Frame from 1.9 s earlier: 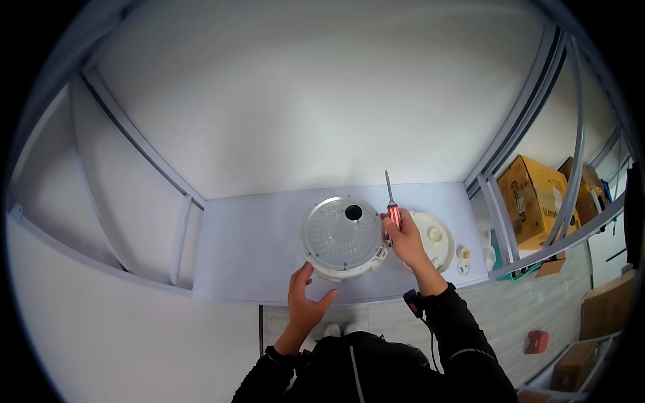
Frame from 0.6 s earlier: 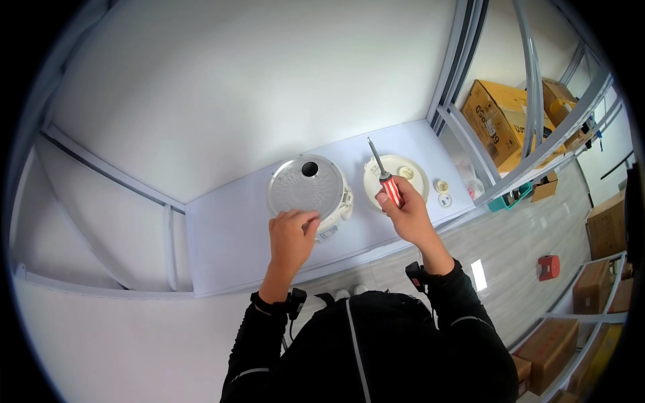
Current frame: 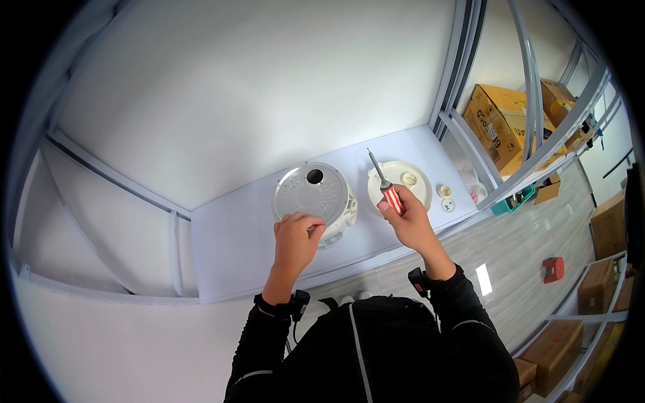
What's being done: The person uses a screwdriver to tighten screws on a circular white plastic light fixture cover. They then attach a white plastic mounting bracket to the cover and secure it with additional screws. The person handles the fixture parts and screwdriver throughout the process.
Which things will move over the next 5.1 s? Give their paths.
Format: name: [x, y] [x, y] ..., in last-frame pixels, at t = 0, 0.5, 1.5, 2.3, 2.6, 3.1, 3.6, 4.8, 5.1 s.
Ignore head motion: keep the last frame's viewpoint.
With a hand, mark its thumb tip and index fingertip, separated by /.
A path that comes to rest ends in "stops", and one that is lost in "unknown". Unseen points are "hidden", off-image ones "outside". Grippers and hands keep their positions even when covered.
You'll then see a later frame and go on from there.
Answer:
screwdriver with stars-and-stripes handle: [387, 188] [381, 193] [367, 227] [363, 241] [363, 247] [361, 248] [330, 214] [315, 209] [306, 209]
small metal screw: hidden hidden [318, 223] [317, 241] [322, 249] [323, 249] hidden hidden hidden
left hand: [321, 227]/[319, 225] [319, 225]/[317, 213] [314, 232]/[310, 222] [320, 244]/[314, 231] [324, 253]/[322, 242] [323, 253]/[319, 245] [326, 232]/[318, 224] stops
right hand: [380, 204]/[383, 192] [378, 211]/[380, 194] [385, 238]/[385, 220] [382, 253]/[380, 236] [385, 254]/[382, 241] [385, 255]/[379, 232] [337, 217]/[339, 181] [301, 222]/[306, 183] [296, 222]/[294, 181]

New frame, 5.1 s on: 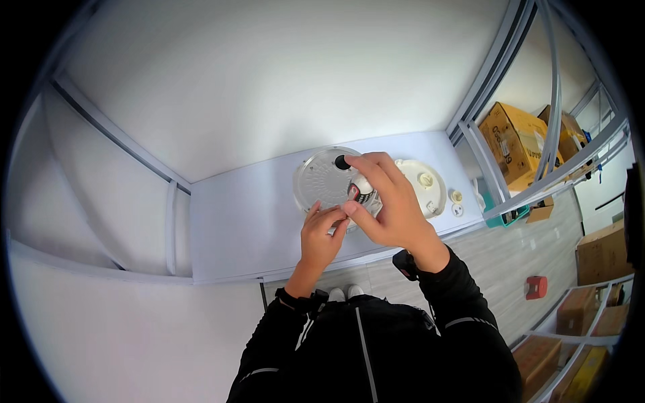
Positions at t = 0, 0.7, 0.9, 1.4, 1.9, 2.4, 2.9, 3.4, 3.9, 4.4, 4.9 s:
screwdriver with stars-and-stripes handle: [356, 193] [353, 197] [351, 197] [345, 204] [342, 204] [350, 194] [378, 196] [389, 199] [402, 198] [417, 190] [412, 187]
left hand: [346, 221]/[344, 212] [346, 220]/[340, 215] [347, 220]/[341, 215] [347, 220]/[343, 213] [348, 221]/[343, 218] [349, 220]/[342, 215] [351, 223]/[343, 213] [321, 210]/[314, 203] [317, 201]/[316, 199] [345, 202]/[348, 194] [344, 203]/[347, 196]
right hand: [341, 205]/[349, 162] [341, 211]/[344, 161] [342, 204]/[343, 163] [338, 212]/[336, 182] [330, 222]/[332, 171] [337, 205]/[351, 155] [364, 200]/[398, 148] [372, 204]/[396, 158] [382, 204]/[414, 159] [413, 197]/[459, 161] [407, 191]/[445, 151]

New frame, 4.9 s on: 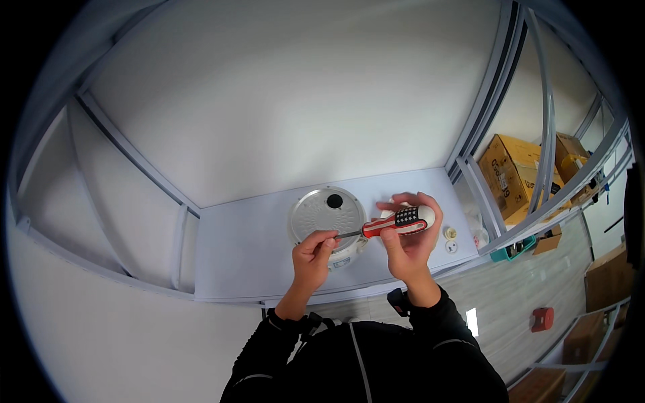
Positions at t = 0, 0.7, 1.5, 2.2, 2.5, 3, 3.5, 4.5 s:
screwdriver with stars-and-stripes handle: [384, 226] [365, 229] [382, 225] [368, 244] [356, 244] [353, 243] [332, 240] [323, 244]
left hand: [330, 239]/[334, 233] [338, 251]/[330, 228] [316, 255]/[305, 245] [351, 261]/[339, 254] [343, 262]/[336, 255] stops
right hand: [379, 230]/[418, 191] [364, 233]/[393, 187] [378, 231]/[415, 191] [365, 245]/[388, 207] [349, 248]/[366, 209] [345, 247]/[360, 207] [322, 245]/[328, 214] [309, 249]/[312, 223]

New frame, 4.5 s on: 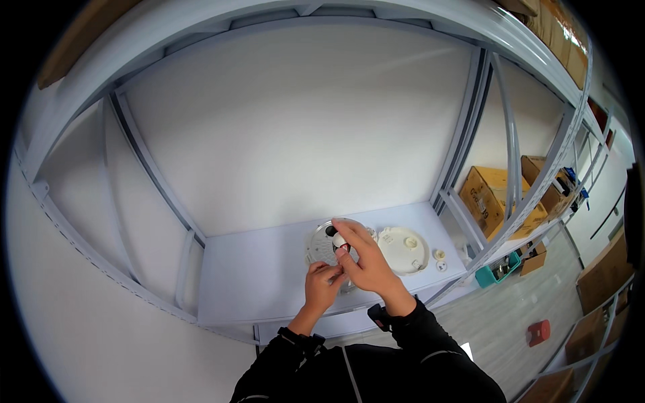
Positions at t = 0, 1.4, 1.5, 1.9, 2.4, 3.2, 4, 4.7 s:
screwdriver with stars-and-stripes handle: [342, 247] [350, 253] [348, 251] [354, 257] [353, 249] [347, 247] [403, 246] [406, 250]
left hand: [345, 277]/[342, 272] [345, 278]/[345, 267] [345, 278]/[344, 266] [343, 281]/[343, 268] [343, 281]/[342, 270] [344, 277]/[342, 267] [322, 274]/[314, 258] [365, 286]/[351, 277]
right hand: [330, 253]/[334, 229] [345, 251]/[342, 229] [346, 247]/[344, 223] [343, 258]/[347, 231] [342, 250]/[347, 222] [340, 256]/[350, 215] [390, 246]/[421, 217] [393, 254]/[416, 226]

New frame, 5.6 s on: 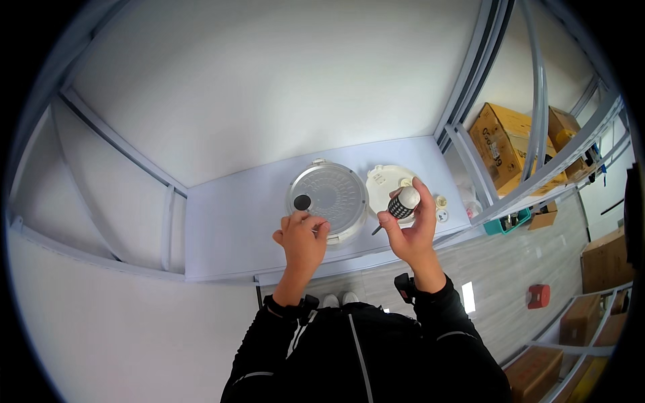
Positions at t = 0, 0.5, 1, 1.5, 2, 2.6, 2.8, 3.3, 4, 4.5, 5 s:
screwdriver with stars-and-stripes handle: [399, 209] [394, 214] [385, 218] [385, 221] [391, 218] [350, 213] [341, 211] [336, 215] [329, 217] [317, 211] [308, 216]
left hand: [325, 227]/[323, 226] [336, 227]/[334, 222] [335, 233]/[332, 229] [335, 238]/[332, 232] [345, 241]/[341, 233] [332, 242]/[325, 222] [328, 241]/[320, 221] [326, 238]/[321, 229] stops
right hand: [378, 216]/[409, 179] [384, 218]/[429, 178] [376, 225]/[424, 184] [380, 229]/[424, 183] [381, 220]/[422, 177] [343, 219]/[364, 172] [332, 218]/[353, 172] [327, 223]/[347, 179] [315, 224]/[327, 185] [314, 216]/[310, 186] [305, 220]/[303, 186]

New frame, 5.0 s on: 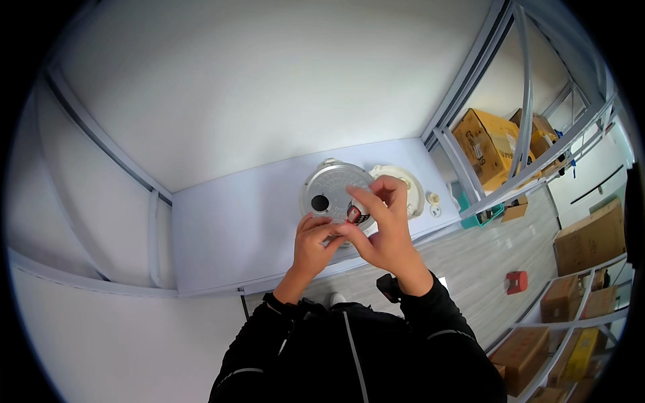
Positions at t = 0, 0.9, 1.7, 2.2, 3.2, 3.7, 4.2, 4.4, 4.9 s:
screwdriver with stars-and-stripes handle: [355, 215] [359, 210] [363, 211] [352, 221] [352, 220] [356, 214] [367, 215] [372, 214] [385, 203]
left hand: [344, 238]/[341, 229] [343, 237]/[343, 228] [342, 236]/[342, 228] [343, 237]/[344, 229] [342, 238]/[343, 229] [340, 240]/[343, 228] [327, 214]/[324, 205] [328, 214]/[324, 208] [329, 216]/[332, 212]
right hand: [348, 219]/[353, 184] [347, 219]/[361, 178] [359, 205]/[376, 175] [360, 214]/[364, 186] [351, 218]/[364, 192] [351, 221]/[367, 185] [362, 220]/[378, 185] [368, 219]/[386, 186] [392, 209]/[431, 183]

